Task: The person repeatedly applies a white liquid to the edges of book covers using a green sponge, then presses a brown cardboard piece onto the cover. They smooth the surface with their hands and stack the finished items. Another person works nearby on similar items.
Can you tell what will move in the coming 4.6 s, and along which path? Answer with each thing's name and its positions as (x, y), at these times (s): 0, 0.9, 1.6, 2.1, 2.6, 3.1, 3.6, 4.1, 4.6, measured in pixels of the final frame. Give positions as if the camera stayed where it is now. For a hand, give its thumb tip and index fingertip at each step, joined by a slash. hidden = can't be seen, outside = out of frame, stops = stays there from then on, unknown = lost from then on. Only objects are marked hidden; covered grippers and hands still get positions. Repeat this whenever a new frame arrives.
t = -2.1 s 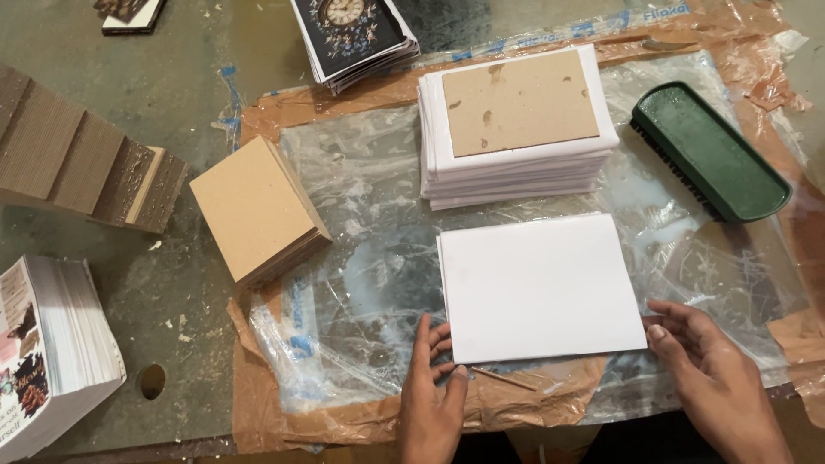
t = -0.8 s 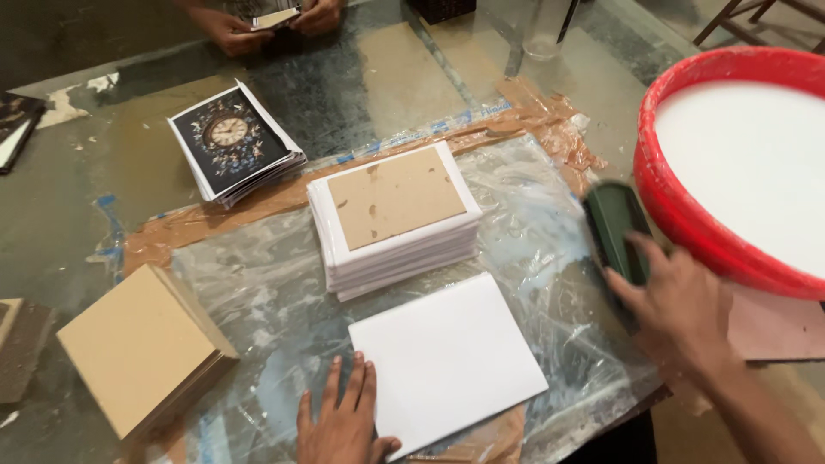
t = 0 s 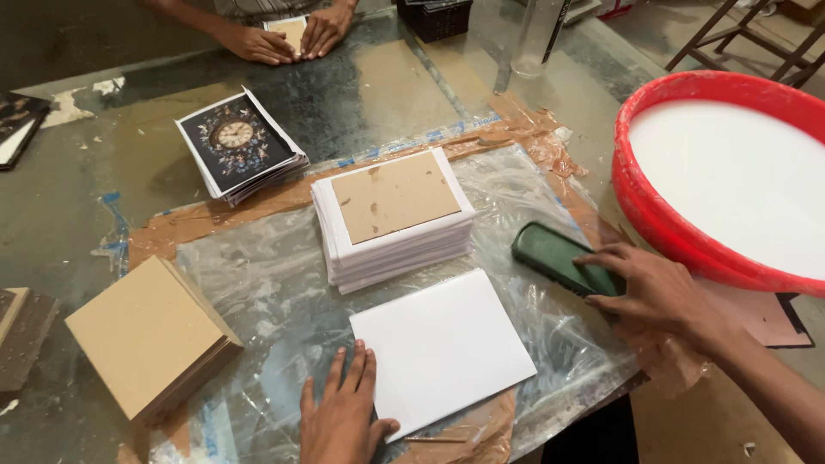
green scrub brush: (567, 264) (559, 309) (311, 432) (560, 280) (574, 275) stops
brown cardboard piece: (146, 336) (146, 336) (146, 336) (119, 344) (134, 337) (429, 359) (440, 359) (434, 356) (433, 359)
left hand: (393, 430)/(366, 351) (491, 401)/(456, 352) (561, 445)/(524, 400) (196, 330)/(111, 363) (216, 320)/(162, 356) (394, 411)/(395, 387) (419, 427)/(423, 396) (417, 432)/(420, 394) (406, 434)/(417, 393)
right hand: (588, 305)/(580, 260) (547, 319)/(566, 264) outside/(309, 382) (561, 323)/(567, 285) (534, 411)/(521, 372) (556, 368)/(518, 349) (498, 358)/(489, 328) (494, 358)/(475, 322) (498, 356)/(474, 327)

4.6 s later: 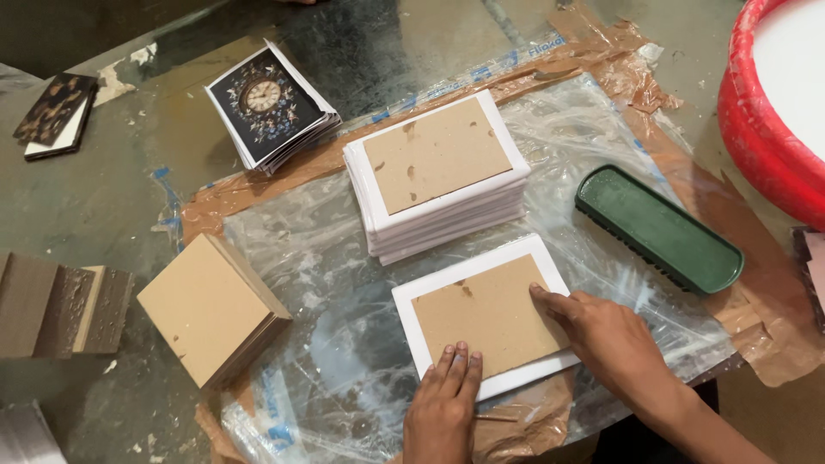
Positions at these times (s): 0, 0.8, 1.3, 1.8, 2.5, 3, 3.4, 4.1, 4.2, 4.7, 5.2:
brown cardboard piece: (490, 320) (487, 318) (487, 318) (487, 318) (487, 318) (487, 318) (487, 318) (487, 318) (487, 318) (476, 318) (472, 268)
white cover sheet: (487, 320) (487, 320) (487, 320) (487, 320) (487, 320) (487, 320) (487, 320) (487, 320) (483, 320) (477, 317) (473, 270)
left hand: (464, 391)/(474, 352) (426, 322)/(390, 294) (426, 317)/(391, 291) (426, 317)/(392, 291) (425, 317)/(394, 312) (441, 424)/(436, 391) (426, 418)/(440, 401) (413, 390)/(385, 372) (430, 372)/(424, 341) (440, 362)/(386, 315) (422, 310)/(390, 275)
right hand: (562, 319)/(535, 287) (498, 350)/(488, 301) (496, 352)/(488, 302) (495, 349)/(488, 301) (496, 349)/(489, 300) (494, 351)/(486, 301) (496, 349)/(489, 300) (500, 350)/(488, 306) (498, 351)/(488, 304) (492, 349)/(497, 299) (576, 349)/(569, 301)

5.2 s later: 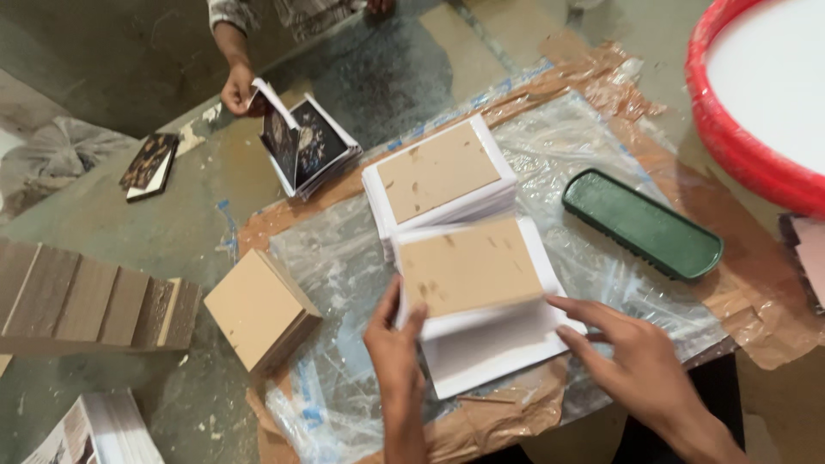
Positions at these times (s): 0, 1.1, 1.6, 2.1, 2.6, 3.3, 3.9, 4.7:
green scrub brush: (642, 224) (628, 214) (440, 312) (587, 248) (401, 342) (647, 222) stops
brown cardboard piece: (469, 268) (430, 177) stops
brown cardboard piece: (254, 309) (254, 309) (254, 309) (254, 309) (254, 309) (244, 287) (478, 310) (476, 314)
white cover sheet: (472, 271) (432, 179) stops
left hand: (425, 305)/(399, 277) (455, 388)/(429, 305) (443, 386)/(419, 305) (632, 358)/(600, 310) (627, 394)/(612, 344) (293, 282)/(263, 300) (451, 359)/(461, 331) (454, 375)/(465, 342)
right hand: (557, 335)/(554, 293) (629, 260)/(637, 195) (450, 355)/(452, 284) (578, 270)/(594, 209) (404, 379)/(400, 313) (567, 350)/(561, 310) (547, 316)/(539, 293) (543, 317)/(532, 292)

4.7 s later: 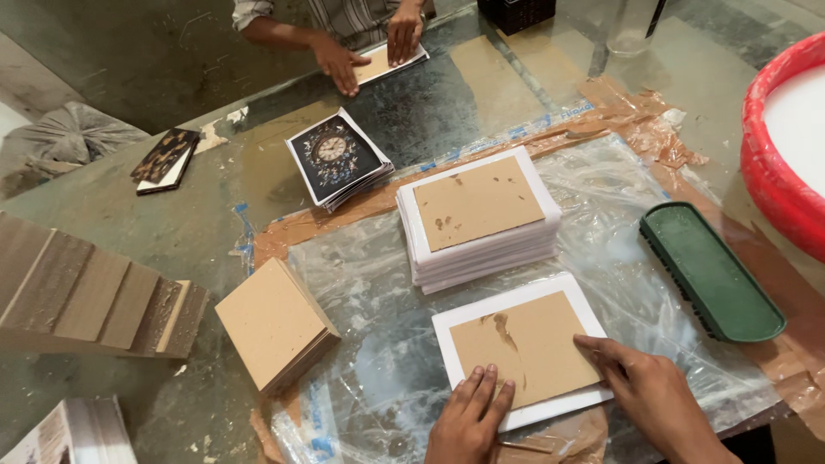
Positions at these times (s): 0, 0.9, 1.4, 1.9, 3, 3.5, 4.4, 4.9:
left hand: (492, 416)/(508, 381) (480, 350)/(438, 318) (461, 340)/(439, 331) (471, 394)/(449, 361) (471, 422)/(467, 414) (456, 410)/(444, 378) (486, 383)/(441, 348) (486, 391)/(448, 341)
right hand: (597, 362)/(584, 334) (533, 379)/(527, 335) (532, 378)/(526, 336) (528, 374)/(525, 334) (530, 374)/(525, 335) (534, 377)/(527, 330) (539, 380)/(534, 337) (536, 373)/(536, 333)

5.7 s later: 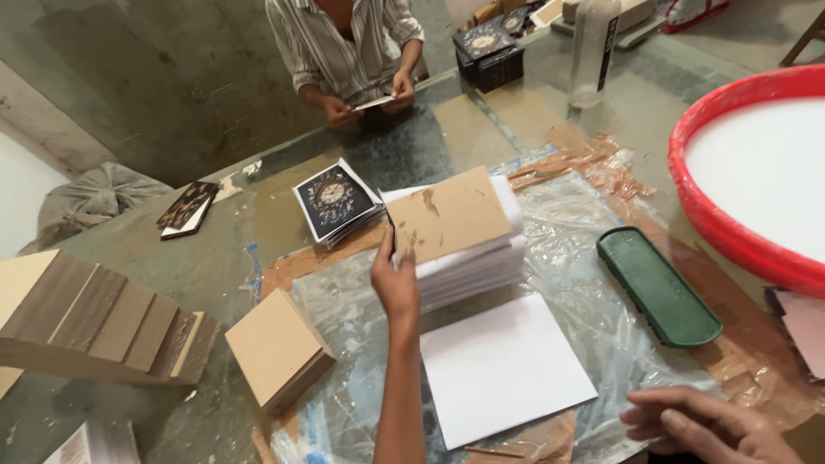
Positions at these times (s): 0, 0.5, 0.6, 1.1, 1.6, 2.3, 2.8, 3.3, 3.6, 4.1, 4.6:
green scrub brush: (659, 286) (659, 286) (659, 286) (708, 339) (660, 306) (619, 329) (639, 340) (486, 385) (395, 405) (622, 299) (638, 302)
brown cardboard piece: (449, 217) (455, 236) stops
white cover sheet: (454, 222) (458, 239) stops
left hand: (409, 250)/(389, 229) (441, 300)/(403, 273) (465, 370)/(431, 315) (466, 432)/(431, 359) (456, 427)/(432, 350) (452, 438)/(429, 363) (443, 424)/(433, 380) (684, 398)/(628, 348) (657, 422)/(610, 372) (311, 341)/(237, 364) (290, 357)/(269, 366)
right hand: (671, 417)/(645, 399) (692, 405)/(672, 388) (676, 364)/(677, 335) (660, 339)/(720, 289) (646, 339)/(638, 281) (574, 352)/(595, 299) (601, 359)/(618, 309) (450, 414)/(475, 335) (371, 432)/(395, 361) (603, 329)/(610, 303) (577, 414)/(567, 378)

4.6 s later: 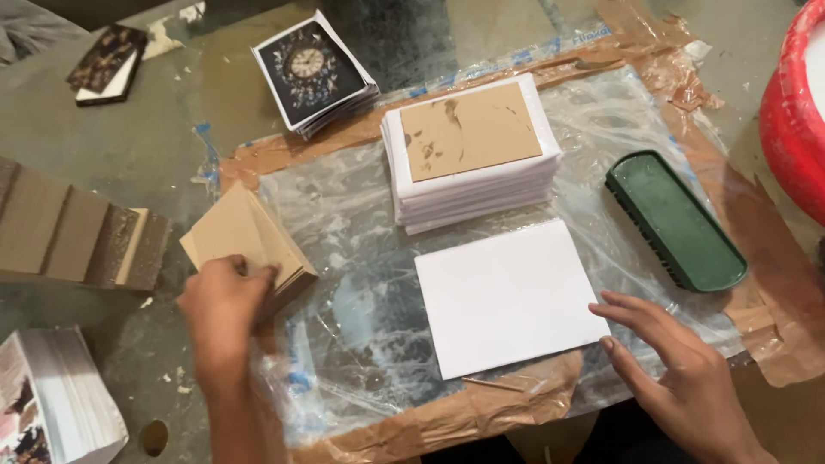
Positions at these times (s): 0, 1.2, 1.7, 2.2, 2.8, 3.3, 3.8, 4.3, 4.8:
brown cardboard piece: (241, 241) (510, 295) (510, 297) (505, 297) (500, 289) (500, 289) (500, 289) (502, 292) (479, 165)
white cover sheet: (509, 298) (509, 298) (509, 298) (509, 298) (509, 298) (509, 298) (509, 298) (500, 293) (473, 172)
left hand: (273, 272)/(248, 280) (480, 364)/(492, 328) (481, 361)/(491, 329) (479, 364)/(490, 331) (442, 286)/(415, 252) (447, 287)/(412, 255) (436, 287)/(413, 277) (444, 285)/(416, 262) (432, 210)/(404, 161)
right hand: (607, 349)/(600, 311) (587, 321)/(578, 294) (572, 324)/(575, 295) (569, 321)/(568, 291) (503, 311)/(496, 269) (499, 330)/(488, 277) (498, 329)/(485, 276) (501, 325)/(488, 270) (624, 307)/(617, 279)

